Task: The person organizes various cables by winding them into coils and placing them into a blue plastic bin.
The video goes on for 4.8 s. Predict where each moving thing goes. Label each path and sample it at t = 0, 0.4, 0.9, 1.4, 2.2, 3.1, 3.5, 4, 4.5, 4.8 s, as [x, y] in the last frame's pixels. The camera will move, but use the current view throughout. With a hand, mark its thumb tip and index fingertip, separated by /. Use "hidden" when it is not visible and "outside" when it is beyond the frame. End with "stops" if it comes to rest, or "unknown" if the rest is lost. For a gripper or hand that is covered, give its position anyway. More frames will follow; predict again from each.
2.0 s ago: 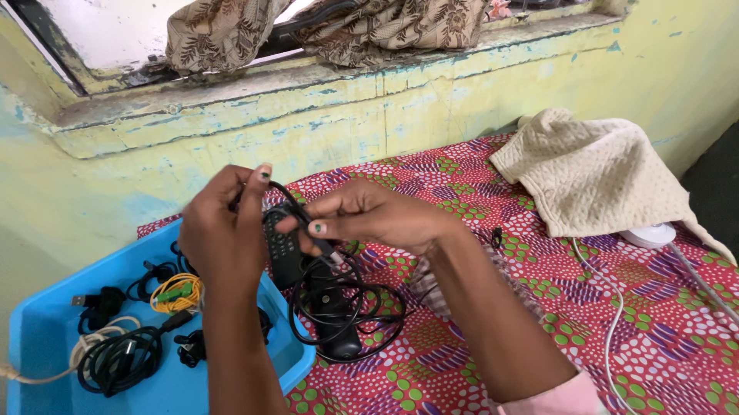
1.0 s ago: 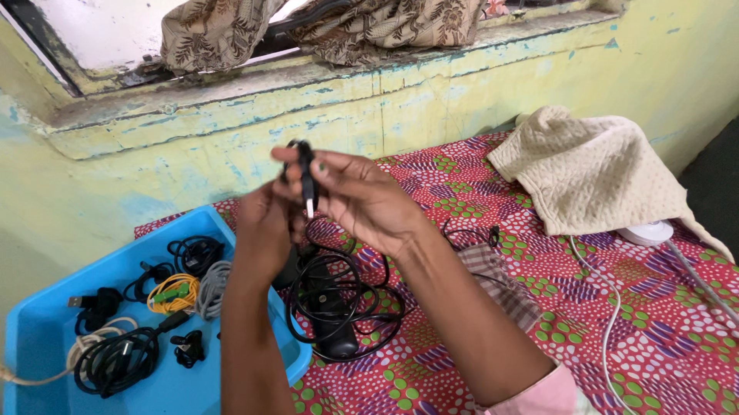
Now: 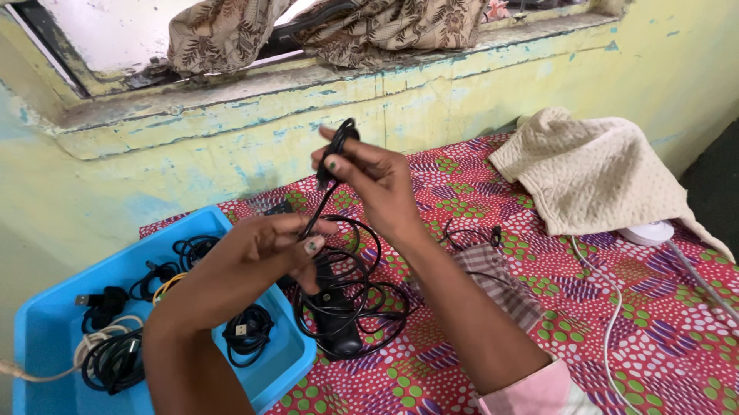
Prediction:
long black USB cable: [331, 156] [302, 190] [302, 246] [299, 245] [305, 177] [323, 148] [294, 199] [281, 226] [278, 218] [285, 205]
left hand: [318, 247]/[335, 237] [305, 234]/[313, 247] [280, 234]/[299, 234] [245, 196]/[257, 218] [280, 181]/[307, 207] [323, 238]/[314, 253] [251, 208]/[267, 222] [245, 186]/[247, 189] [242, 174]/[284, 200] [252, 177]/[267, 202]
right hand: [332, 160]/[321, 142] [308, 204]/[288, 185] [308, 235]/[282, 226] [303, 228]/[270, 237] [316, 173]/[285, 153] [313, 178]/[317, 158] [292, 199]/[285, 204] [289, 228]/[256, 227] [287, 229]/[254, 215] [291, 210]/[262, 196]

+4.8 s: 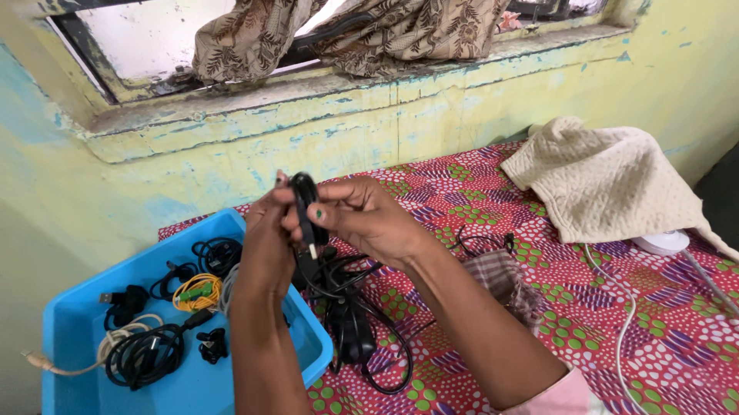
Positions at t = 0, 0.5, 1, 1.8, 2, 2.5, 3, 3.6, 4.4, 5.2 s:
long black USB cable: [307, 207] [335, 175] [347, 169] [327, 198] [340, 234] [331, 218] [339, 182] [363, 151] [342, 162] [330, 232]
left hand: [275, 180]/[289, 205] [332, 200]/[342, 214] [345, 235]/[358, 233] [295, 243]/[295, 244] [286, 225]/[289, 221] [290, 202]/[302, 205] [318, 210]/[331, 202] [357, 226]/[374, 214] [320, 207]/[330, 213] [287, 190]/[292, 203]
right hand: [316, 213]/[287, 198] [351, 160]/[325, 152] [356, 159]/[342, 146] [325, 217]/[345, 224] [340, 219]/[333, 244] [347, 214]/[313, 218] [358, 165]/[317, 163] [368, 147]/[359, 124] [335, 174]/[347, 189] [350, 229]/[315, 238]

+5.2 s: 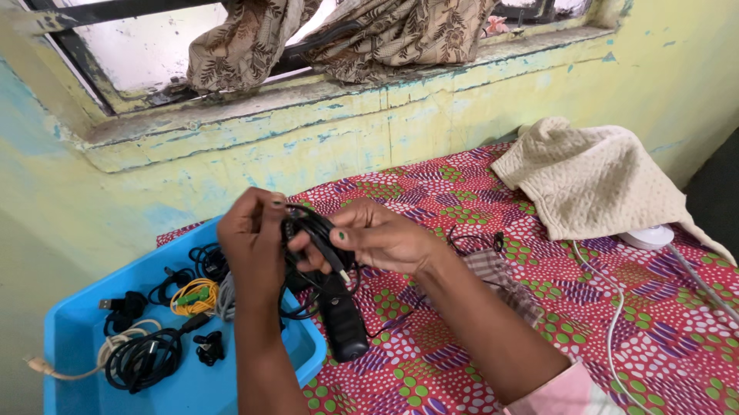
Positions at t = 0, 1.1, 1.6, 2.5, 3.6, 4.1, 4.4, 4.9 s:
long black USB cable: [320, 236] [337, 162] [338, 220] [359, 196] [331, 235] [330, 238] [373, 166] [338, 227]
left hand: [277, 197]/[282, 210] [350, 281]/[346, 282] [288, 234]/[289, 241] [268, 261]/[242, 232] [311, 203]/[311, 213] [263, 232]/[256, 235] [260, 252]/[249, 258] [304, 232]/[236, 168]
right hand: [337, 232]/[304, 242] [321, 180]/[321, 172] [339, 228]/[339, 233] [407, 176]/[383, 190] [335, 209]/[318, 227] [339, 212]/[314, 232] [418, 138]/[379, 145] [339, 207]/[321, 216]

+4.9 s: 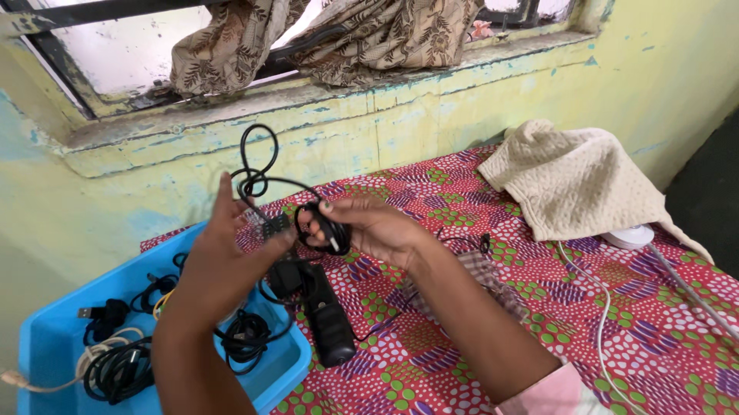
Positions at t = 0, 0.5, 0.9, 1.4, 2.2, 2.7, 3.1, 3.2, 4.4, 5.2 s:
long black USB cable: [326, 227] [321, 237] [319, 224] [369, 194] [366, 212] [333, 210] [325, 204] [330, 201] [363, 215] [348, 213]
left hand: [290, 233]/[221, 168] [235, 201]/[252, 207] [269, 234]/[269, 242] [128, 242]/[155, 239] [156, 238]/[159, 238] [246, 196]/[246, 205] [280, 205]/[272, 211] [291, 215]/[273, 225] [103, 224]/[135, 197] [240, 214]/[229, 222]
right hand: [327, 208]/[309, 217] [316, 230]/[307, 245] [333, 207]/[310, 216] [397, 176]/[374, 175] [382, 192]/[363, 195] [337, 191]/[320, 197] [330, 177]/[305, 188] [336, 174]/[312, 184] [376, 194]/[367, 194] [348, 185]/[333, 195]

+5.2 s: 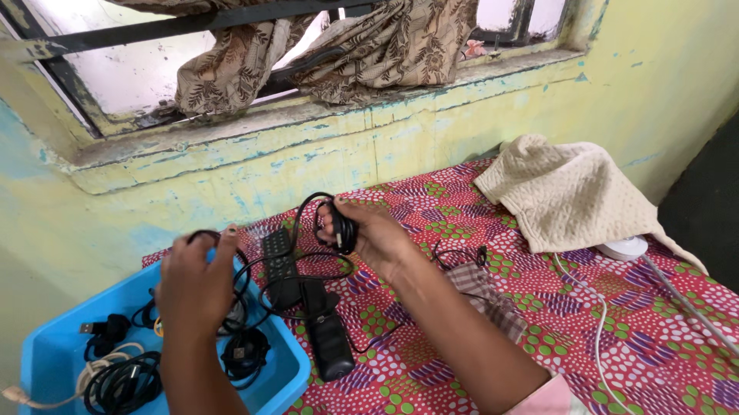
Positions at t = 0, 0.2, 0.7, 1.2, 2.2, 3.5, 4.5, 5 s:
long black USB cable: [341, 227] [335, 234] [331, 226] [293, 244] [291, 221] [350, 170] [301, 272] [302, 271]
left hand: [234, 229]/[223, 237] [236, 229]/[225, 254] [284, 232]/[282, 236] [255, 203]/[263, 206] [248, 189]/[266, 212] [356, 260]/[349, 267] [274, 217]/[267, 241] [217, 214]/[239, 237]
right hand: [341, 200]/[326, 209] [331, 212]/[318, 221] [323, 206]/[312, 215] [292, 235]/[271, 241] [301, 232]/[273, 212] [336, 191]/[332, 173] [317, 298]/[293, 290] [323, 276]/[294, 284]

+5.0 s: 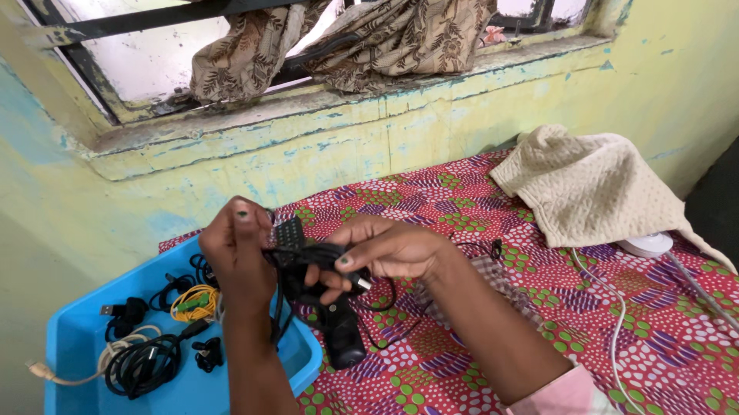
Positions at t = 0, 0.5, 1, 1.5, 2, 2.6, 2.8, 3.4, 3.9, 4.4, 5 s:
long black USB cable: [323, 261] [334, 238] [363, 223] [356, 210] [364, 208] [382, 200] [364, 197] [327, 238] [333, 220] [314, 178] [335, 182]
left hand: [244, 202]/[263, 226] [303, 263]/[290, 219] [132, 236]/[162, 221] [303, 227]/[307, 216] [116, 214]/[141, 209] [153, 255]/[104, 233] [218, 253]/[180, 218] [275, 186]/[276, 201] [285, 185]/[301, 198] [335, 253]/[322, 248] [278, 234]/[284, 238]
right hand: [344, 265]/[316, 273] [342, 238]/[325, 238] [380, 221]/[357, 224] [358, 206]/[345, 208] [357, 205]/[351, 204] [384, 184]/[377, 191] [363, 181]/[356, 188] [328, 241]/[310, 243] [347, 221]/[315, 218] [322, 161]/[305, 159] [326, 205]/[327, 195]

